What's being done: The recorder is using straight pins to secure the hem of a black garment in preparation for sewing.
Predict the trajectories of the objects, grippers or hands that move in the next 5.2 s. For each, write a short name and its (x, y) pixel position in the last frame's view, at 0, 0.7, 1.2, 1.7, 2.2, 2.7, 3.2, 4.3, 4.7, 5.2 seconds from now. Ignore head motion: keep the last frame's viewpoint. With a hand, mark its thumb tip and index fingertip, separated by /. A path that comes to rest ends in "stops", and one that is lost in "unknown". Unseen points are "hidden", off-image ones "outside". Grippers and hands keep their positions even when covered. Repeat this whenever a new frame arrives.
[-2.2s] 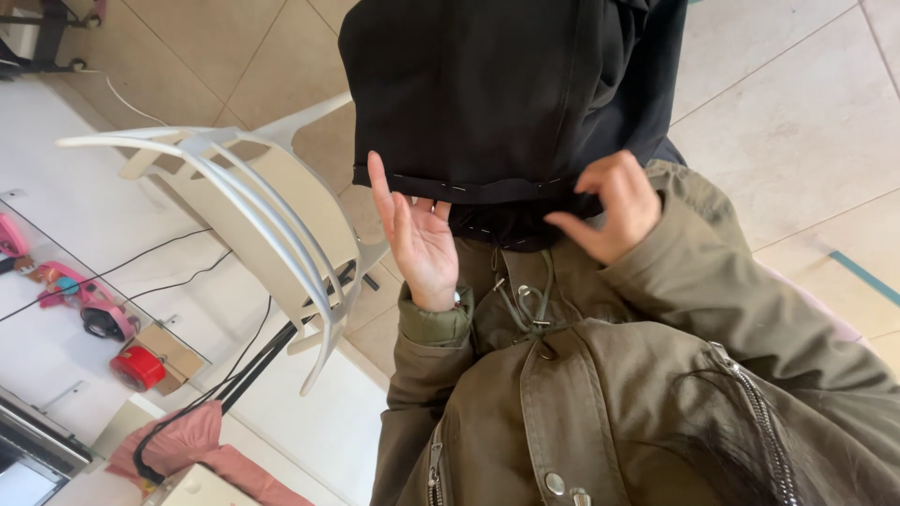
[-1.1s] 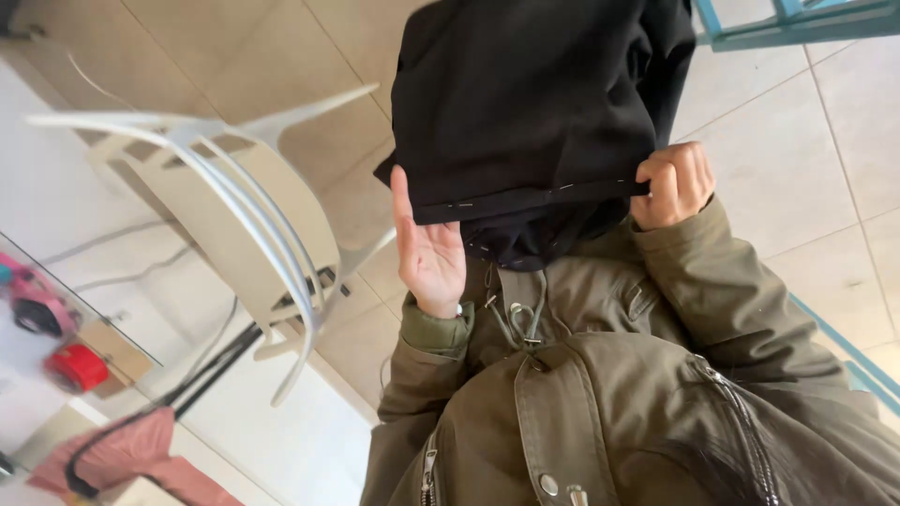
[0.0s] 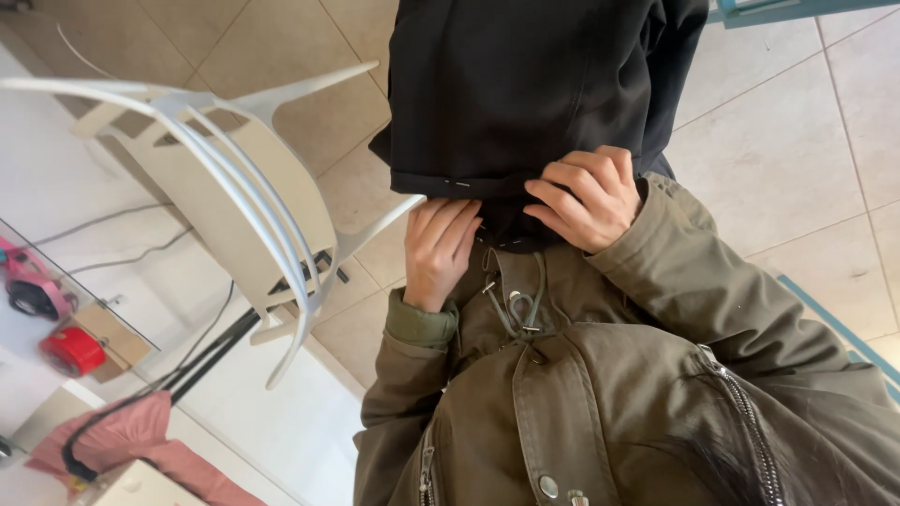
black garment: (532, 101) (518, 108) (518, 107) (521, 107) (519, 114) (519, 107) (525, 94) (531, 96) stops
left hand: (477, 216)/(475, 202) (499, 206)/(510, 202) (539, 188)/(541, 177) (534, 197)/(544, 192) (490, 198)/(512, 189) (472, 197)/(498, 198) (536, 189)/(547, 170) (511, 181)/(516, 159) (480, 205)/(500, 194) (471, 185)/(490, 189)
right hand: (531, 201)/(535, 181) (572, 179)/(583, 172) (576, 182)/(578, 171) (699, 219)/(695, 227) (793, 479)/(731, 481) (545, 194)/(555, 175) (549, 192)/(562, 179) (546, 190)/(551, 178) (548, 189)/(552, 179) (540, 199)/(547, 182)

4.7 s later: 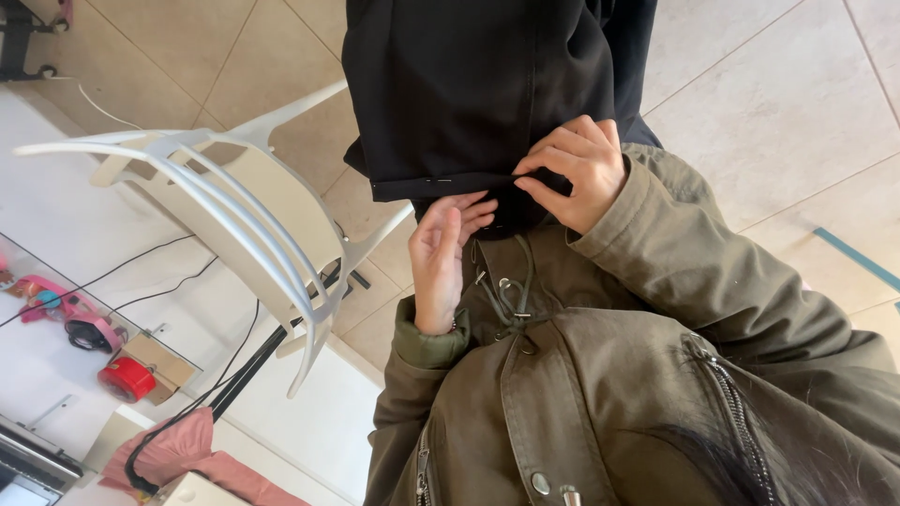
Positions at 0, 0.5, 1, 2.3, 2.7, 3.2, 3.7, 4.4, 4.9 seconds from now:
left hand: (454, 208)/(476, 193) (447, 189)/(466, 190) (442, 193)/(463, 199) (482, 183)/(490, 192) (507, 193)/(506, 168) (528, 177)/(530, 151) (526, 171)/(526, 157) (512, 161)/(516, 138) (506, 172)/(507, 150)
right hand: (524, 182)/(525, 172) (517, 192)/(522, 175) (520, 188)/(523, 174) (520, 194)/(521, 162) (538, 183)/(536, 158) (545, 169)/(551, 152) (546, 163)/(548, 155) (532, 164)/(535, 154) (532, 164)/(537, 156)

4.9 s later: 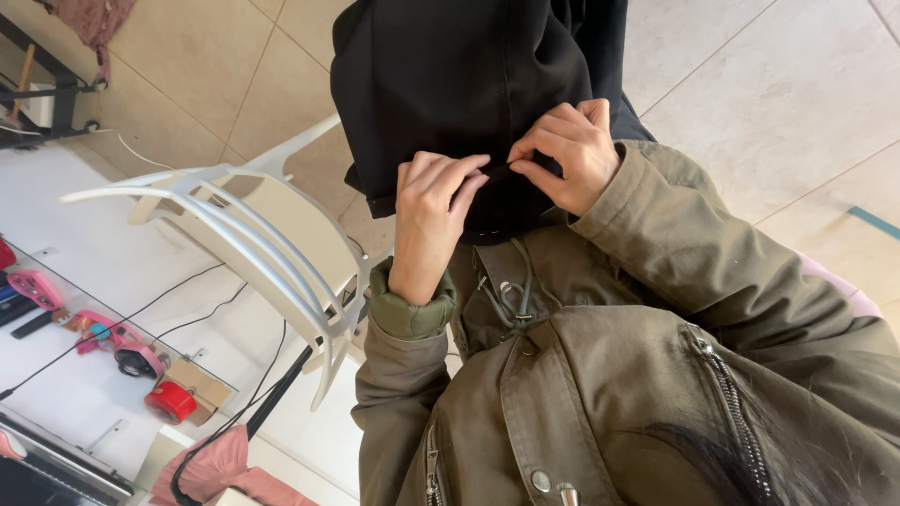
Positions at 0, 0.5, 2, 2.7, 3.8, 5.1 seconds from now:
black garment: (472, 96) (476, 101) (471, 101) (464, 99) (447, 102) (463, 102)
left hand: (485, 178)/(483, 157) (487, 206)/(492, 177) (483, 176)/(483, 178) (489, 180)/(473, 198) (444, 182)/(419, 164) (449, 179)/(422, 162)
right hand: (516, 167)/(520, 159) (520, 167)/(523, 161) (518, 170)/(525, 161) (600, 269)/(598, 268) (538, 276)/(545, 276) (483, 164)/(480, 158)

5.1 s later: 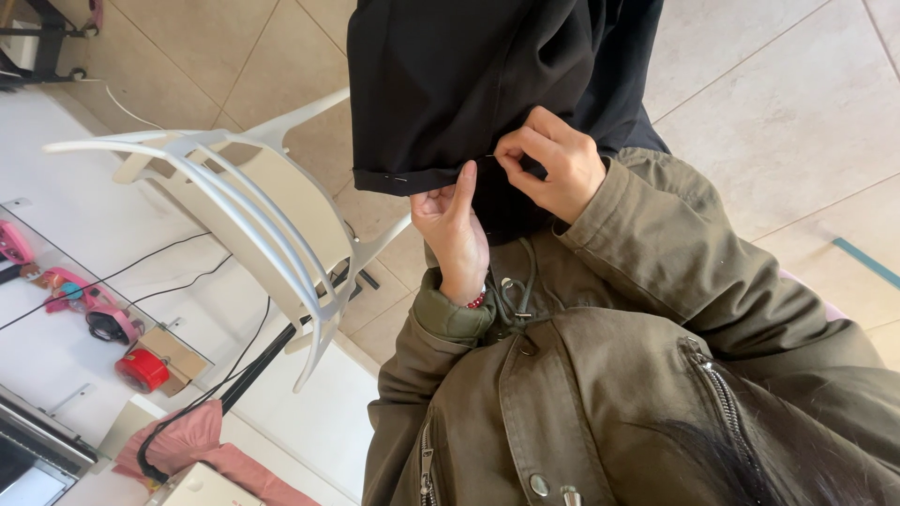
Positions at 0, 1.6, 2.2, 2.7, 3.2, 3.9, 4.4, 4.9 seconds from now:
black garment: (492, 93) (477, 105) (469, 102) (483, 106) (492, 102) (507, 101) stops
left hand: (468, 170)/(442, 150) (496, 189)/(478, 178) (466, 193)/(466, 182) (327, 169)/(355, 139) (379, 168)/(362, 124) (407, 156)/(379, 121) stops
right hand: (505, 159)/(504, 153) (813, 395)/(807, 407) (498, 187)/(498, 173) (486, 176)/(485, 165) (488, 173)/(489, 163) (492, 170)/(491, 163) (497, 169)/(511, 151) (495, 168)/(497, 161)

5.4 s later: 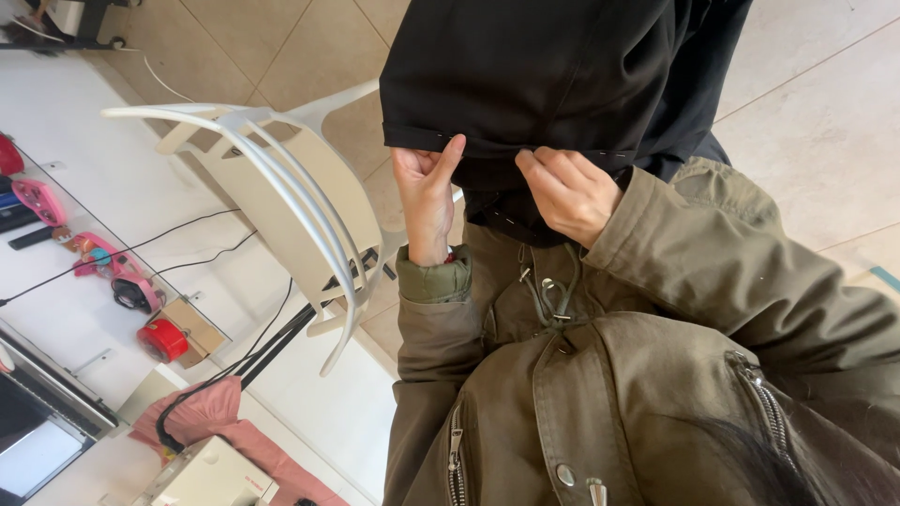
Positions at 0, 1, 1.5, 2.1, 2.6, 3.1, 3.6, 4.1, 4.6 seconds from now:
black garment: (551, 91) (562, 93) (570, 92) (566, 91) (557, 93) (556, 84) (545, 92) (551, 89) (565, 93)
left hand: (459, 142)/(421, 102) (424, 134)/(423, 99) (488, 172)/(466, 157) (504, 146)/(474, 118) (513, 141)/(462, 111) (517, 140)/(468, 110) (510, 140)/(461, 114) (510, 142)/(467, 113) (498, 143)/(473, 116)
right hand: (539, 172)/(528, 158) (534, 173)/(530, 159) (535, 175)/(531, 158) (536, 173)/(527, 155) (538, 172)/(531, 156) outside/(645, 495) (569, 413)/(553, 419) (524, 153)/(530, 147) (524, 149)/(527, 139)

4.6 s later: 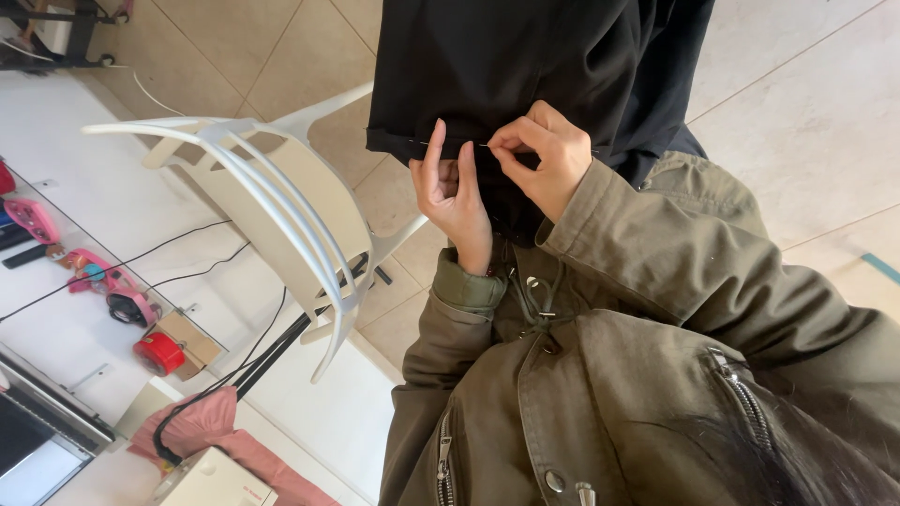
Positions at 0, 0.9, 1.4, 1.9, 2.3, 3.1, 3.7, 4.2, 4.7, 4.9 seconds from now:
left hand: (470, 147)/(441, 121) (474, 153)/(461, 134) (472, 154)/(456, 133) (475, 152)/(448, 126) (474, 155)/(450, 123) (476, 156)/(448, 123) (467, 161)/(448, 135) (394, 163)/(356, 132) (395, 171)/(352, 133) (407, 171)/(387, 130)
right hand: (496, 152)/(497, 141) (504, 148)/(502, 142) (504, 149)/(503, 145) (503, 151)/(504, 145) (504, 156)/(509, 138) (507, 156)/(509, 149) (501, 157)/(513, 145) stops

